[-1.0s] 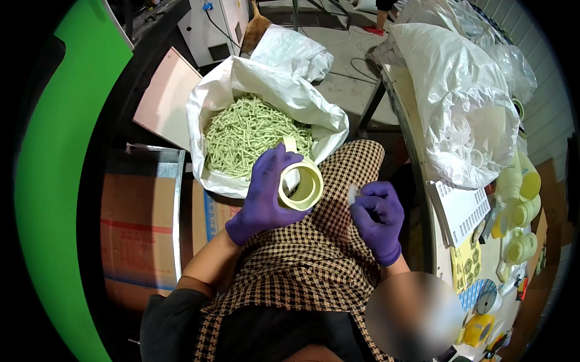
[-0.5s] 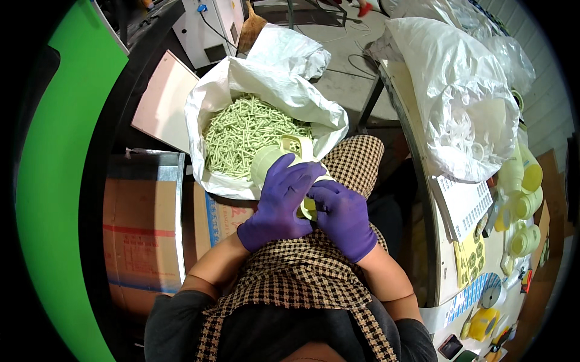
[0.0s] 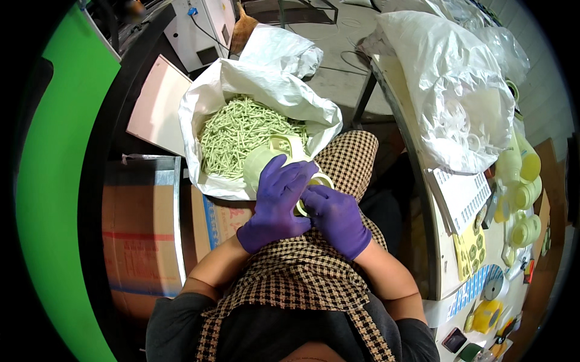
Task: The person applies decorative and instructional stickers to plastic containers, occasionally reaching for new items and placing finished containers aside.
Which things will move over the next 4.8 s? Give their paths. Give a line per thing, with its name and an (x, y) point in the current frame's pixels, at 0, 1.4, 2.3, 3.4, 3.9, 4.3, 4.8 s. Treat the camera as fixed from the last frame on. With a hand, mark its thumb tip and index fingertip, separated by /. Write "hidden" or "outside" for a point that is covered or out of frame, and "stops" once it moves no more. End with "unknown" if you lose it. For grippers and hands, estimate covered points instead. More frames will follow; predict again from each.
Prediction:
pale green plastic thermos jug: (279, 168) (302, 165) (346, 188) (347, 191) (348, 191) (337, 174) (361, 223)
small blue label sticker: hidden hidden (449, 304) (406, 178) (382, 158) (360, 120) hidden
left hand: (308, 211)/(315, 165) (324, 215)/(320, 173) (305, 250)/(311, 255) (311, 246)/(331, 253) (313, 259)/(330, 260) (297, 224)/(294, 185) (367, 154)/(393, 138)
right hand: (309, 205)/(304, 196) (306, 211)/(301, 202) (446, 303)/(451, 304) (415, 183)/(429, 151) (383, 163)/(402, 130) (445, 206)/(457, 199) (469, 241)/(475, 242)

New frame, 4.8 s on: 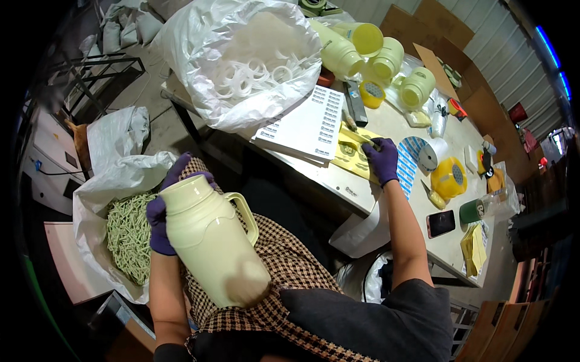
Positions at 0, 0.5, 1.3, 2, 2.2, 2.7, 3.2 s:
pale green plastic thermos jug: (216, 243) (220, 236) (215, 235) (221, 237) (221, 236) (221, 236) (201, 229)
green flower sticker: hidden (369, 159) (227, 245) (242, 240) (236, 241) (240, 238) (222, 221)
small beige hand tool: (350, 120) (350, 120) (350, 120) (350, 120) (350, 120) (349, 116) (375, 122)
left hand: (159, 199)/(188, 154) (167, 188)/(195, 158) (166, 187)/(196, 157) (174, 189)/(193, 169) (174, 192)/(185, 179) (172, 188)/(190, 177) (133, 202)/(148, 176)
right hand: (365, 147)/(372, 141) (373, 151)/(370, 148) (232, 239)/(220, 184) (254, 216)/(262, 167) (257, 275)/(242, 246) (349, 120)/(349, 116) (374, 131)/(374, 115)

